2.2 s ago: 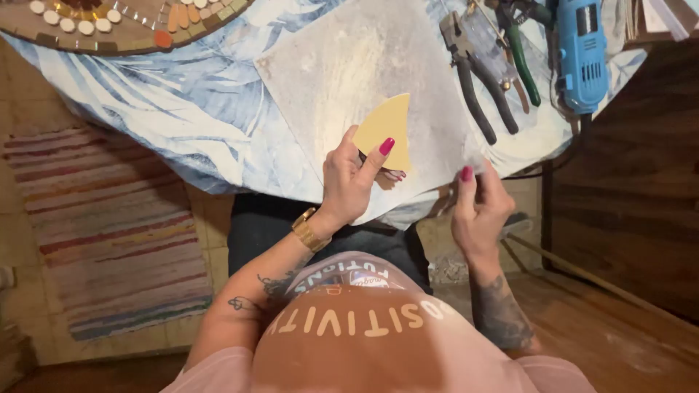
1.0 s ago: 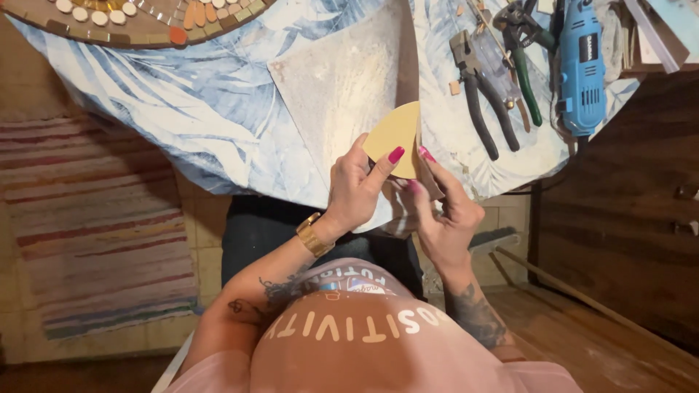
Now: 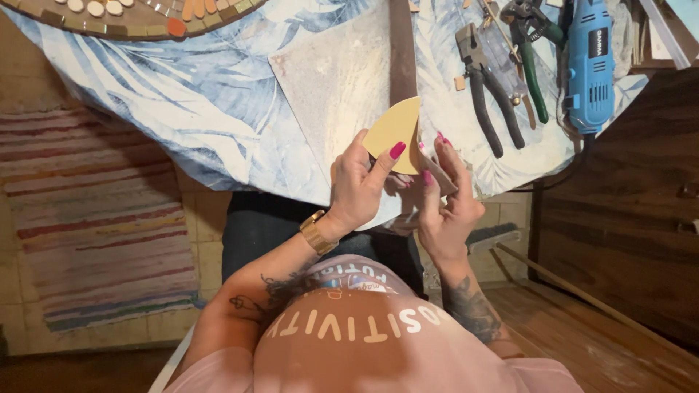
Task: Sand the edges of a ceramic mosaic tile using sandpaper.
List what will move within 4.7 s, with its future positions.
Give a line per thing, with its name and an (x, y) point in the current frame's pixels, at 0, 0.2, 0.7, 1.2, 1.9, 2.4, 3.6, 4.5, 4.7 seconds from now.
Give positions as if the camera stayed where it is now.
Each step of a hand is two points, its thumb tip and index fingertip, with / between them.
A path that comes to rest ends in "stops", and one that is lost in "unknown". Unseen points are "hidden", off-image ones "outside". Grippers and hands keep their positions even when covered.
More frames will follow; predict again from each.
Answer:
yellow curved triangular ceramic tile: (396, 135) (395, 134) (403, 137) (401, 135) (404, 142) (404, 142) (393, 135) (387, 133) (383, 132)
left hand: (396, 149)/(388, 158) (395, 146)/(386, 159) (405, 151)/(393, 162) (404, 145)/(393, 158) (410, 154)/(394, 165) (411, 153)/(396, 164) (395, 145)/(383, 159) (387, 148)/(384, 153) (389, 147)/(385, 152)
right hand: (429, 171)/(446, 143) (431, 173)/(447, 144) (430, 165)/(432, 146) (428, 173)/(428, 156) (431, 168)/(429, 149) (424, 179)/(422, 169) (433, 181)/(407, 150) (426, 177)/(411, 144) (423, 181)/(406, 155)

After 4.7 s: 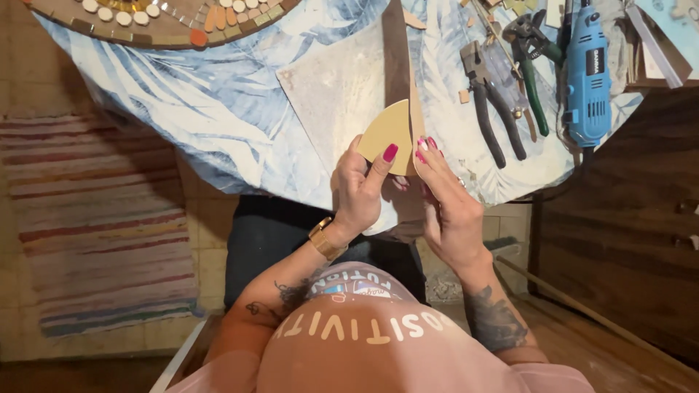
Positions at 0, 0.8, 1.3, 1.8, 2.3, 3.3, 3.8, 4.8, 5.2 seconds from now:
yellow curved triangular ceramic tile: (389, 138) (394, 144) (396, 145) (397, 142) (408, 156) (399, 149) stops
left hand: (395, 151)/(391, 157) (398, 154)/(393, 166) (399, 153)/(394, 163) (395, 151)/(393, 163) (409, 169)/(400, 166) (398, 153)/(395, 165) (394, 148)/(393, 160) (392, 152)/(388, 165) (399, 154)/(388, 163)
right hand: (426, 183)/(411, 159) (424, 186)/(411, 165) (423, 189)/(413, 166) (460, 192)/(463, 153) (427, 127)/(473, 76) (458, 170)/(488, 156) (446, 168)/(463, 154) (433, 181)/(441, 155) (426, 177)/(425, 161)

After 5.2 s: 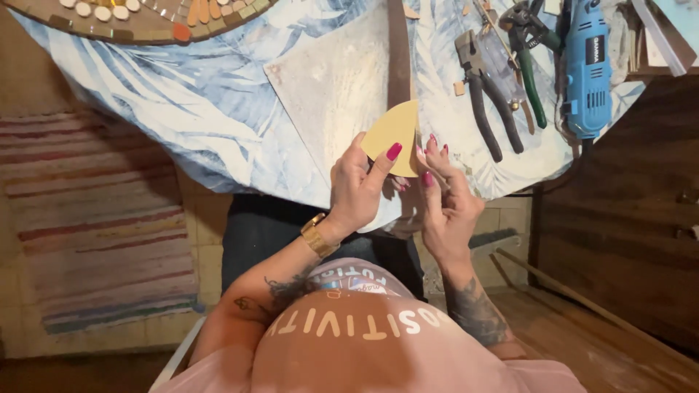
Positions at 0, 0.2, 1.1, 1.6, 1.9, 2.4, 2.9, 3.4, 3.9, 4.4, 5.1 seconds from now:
yellow curved triangular ceramic tile: (394, 139) (393, 137) (419, 159) (410, 154) (399, 146) (411, 153) (411, 155) (406, 150) (414, 168) (422, 146) (430, 182)
left hand: (398, 148)/(387, 157) (399, 147)/(386, 158) (423, 173)/(403, 176) (415, 163)/(399, 173) (403, 154)/(387, 167) (417, 166)/(399, 176) (417, 165)/(401, 175) (408, 159)/(401, 166) (415, 179)/(409, 179) (426, 151)/(424, 147) (401, 180)/(417, 188)
right hand: (426, 172)/(425, 155) (421, 180)/(422, 162) (457, 158)/(470, 128) (435, 176)/(434, 154) (423, 185)/(422, 167) (435, 170)/(436, 151) (431, 182)/(433, 166) (446, 166)/(458, 138) (426, 145)/(438, 124) (430, 177)/(444, 167) (470, 185)/(469, 175)

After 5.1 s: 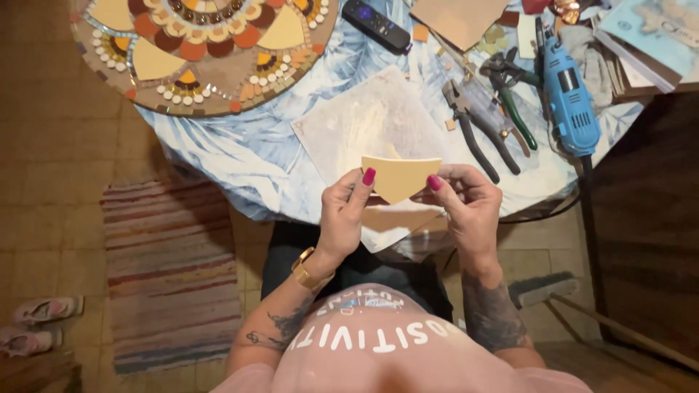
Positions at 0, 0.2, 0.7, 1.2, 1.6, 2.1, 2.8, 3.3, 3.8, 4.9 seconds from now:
yellow curved triangular ceramic tile: (399, 177) (399, 177) (399, 176) (387, 200) (458, 222) (447, 229) (432, 218) (438, 207) (433, 230) (431, 220)
left hand: (372, 172)/(388, 180) (365, 174)/(385, 180) (317, 170)/(382, 156) (370, 203)/(370, 192) (403, 248)/(405, 193) (390, 250)/(416, 214) (404, 237)/(415, 210) stops
right hand: (432, 177)/(435, 173) (434, 177)/(436, 173) (435, 178)/(435, 176) (419, 200)/(421, 195) (455, 224)/(461, 214) (440, 228)/(462, 211) (426, 228)/(441, 209) (436, 206)/(450, 193) (427, 242)/(441, 225) (428, 227)/(442, 214)

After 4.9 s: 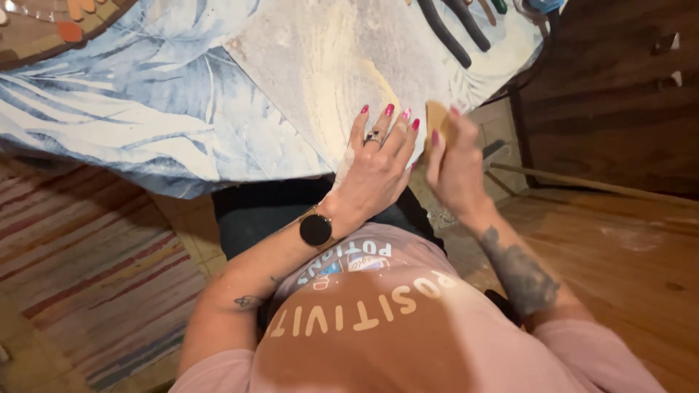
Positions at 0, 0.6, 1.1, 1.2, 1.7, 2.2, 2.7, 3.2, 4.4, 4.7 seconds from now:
yellow curved triangular ceramic tile: (438, 122) (442, 106) (441, 97) (441, 94) (468, 141) (456, 133) (441, 105) (437, 99) (440, 94) (440, 145)
right hand: (436, 132)/(451, 111) (441, 112)/(455, 87) (441, 100)/(454, 76) (443, 99)/(455, 74) (479, 140)/(491, 114) (460, 133)/(471, 110) (440, 111)/(451, 91) (435, 103)/(446, 83) (437, 95)/(449, 75) (436, 153)/(446, 132)

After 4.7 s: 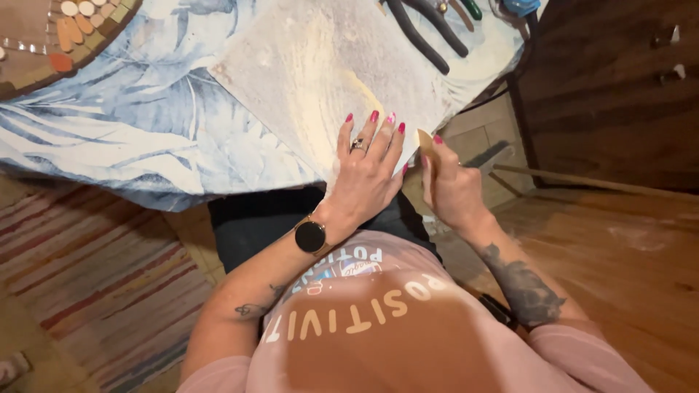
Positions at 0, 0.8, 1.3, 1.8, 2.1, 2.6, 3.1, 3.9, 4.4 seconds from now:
yellow curved triangular ceramic tile: (427, 152) (429, 136) (457, 154) (468, 157) (464, 155) (438, 138) (430, 129) (469, 168) (465, 158)
right hand: (424, 160)/(432, 139) (426, 144)/(438, 126) (450, 160)/(473, 141) (475, 158)/(490, 129) (465, 159)/(479, 130) (434, 135)/(443, 113) (431, 137)/(432, 112) (468, 167)/(476, 143) (468, 152)/(477, 129)

